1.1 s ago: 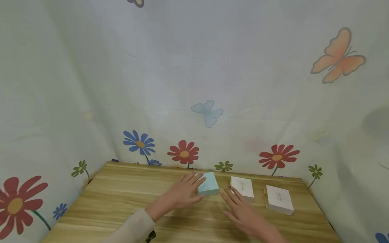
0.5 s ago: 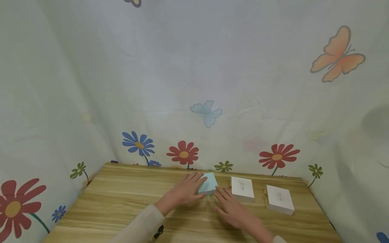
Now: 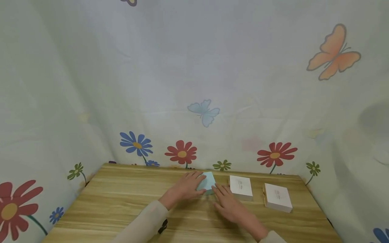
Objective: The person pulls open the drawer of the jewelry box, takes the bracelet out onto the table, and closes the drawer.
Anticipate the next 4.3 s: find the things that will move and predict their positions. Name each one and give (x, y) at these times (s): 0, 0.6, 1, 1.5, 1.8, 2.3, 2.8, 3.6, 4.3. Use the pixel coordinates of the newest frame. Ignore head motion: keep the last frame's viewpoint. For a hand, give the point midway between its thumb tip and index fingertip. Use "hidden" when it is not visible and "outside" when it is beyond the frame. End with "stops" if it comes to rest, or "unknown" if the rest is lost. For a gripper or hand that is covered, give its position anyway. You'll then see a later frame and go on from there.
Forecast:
light blue jewelry box: (205, 182) (204, 182) (204, 182) (205, 182) (204, 183) (201, 183) (196, 183) (192, 183) (192, 182)
left hand: (202, 182) (203, 183) (203, 183) (203, 183) (201, 184) (197, 185) (194, 185) (189, 183) (190, 184)
right hand: (208, 192) (208, 191) (208, 190) (209, 190) (209, 190) (207, 191) (204, 191) (198, 192) (196, 190)

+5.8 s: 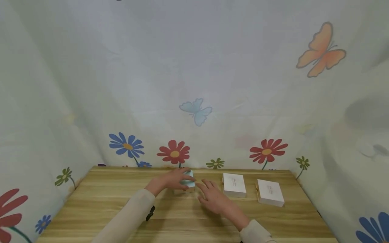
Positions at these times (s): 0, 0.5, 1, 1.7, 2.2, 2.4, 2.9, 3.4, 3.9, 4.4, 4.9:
light blue jewelry box: (184, 180) (181, 186) (179, 186) stops

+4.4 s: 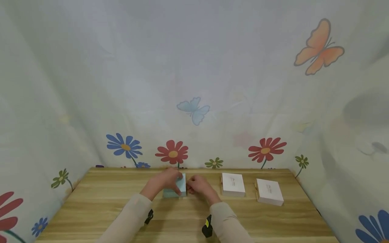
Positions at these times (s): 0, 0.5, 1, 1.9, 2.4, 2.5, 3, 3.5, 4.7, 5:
tan jewelry box drawer with black lining: hidden hidden (186, 185) (189, 185) (191, 185) stops
right hand: (184, 183) (184, 184) (185, 184) (193, 182) (196, 182) (197, 181) (201, 181) (202, 173) (184, 181) (184, 182)

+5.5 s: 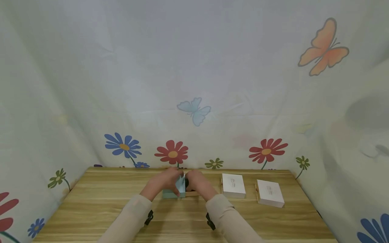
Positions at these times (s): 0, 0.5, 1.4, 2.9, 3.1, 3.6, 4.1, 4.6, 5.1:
pale lilac bangle bracelet: hidden hidden hidden hidden hidden (192, 194) (189, 200) (187, 205) (186, 206)
right hand: (184, 185) (185, 185) (184, 184) (184, 188) (185, 189) (185, 197) (178, 203) stops

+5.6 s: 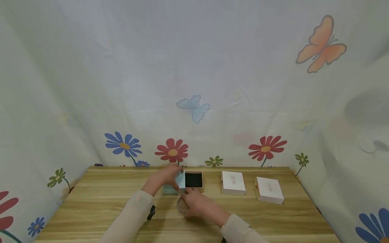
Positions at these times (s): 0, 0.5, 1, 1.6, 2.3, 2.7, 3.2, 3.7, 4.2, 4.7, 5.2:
right hand: (180, 203) (185, 206) (184, 202) (191, 189) (201, 179) (201, 179) (201, 181) (199, 180) (191, 182) (189, 183) (185, 184)

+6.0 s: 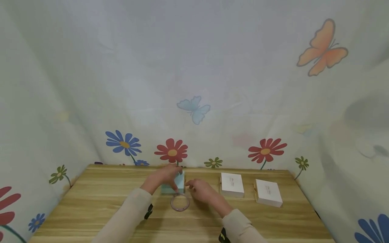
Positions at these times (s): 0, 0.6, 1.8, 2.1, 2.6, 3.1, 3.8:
right hand: (185, 186) (184, 184) (192, 187) stops

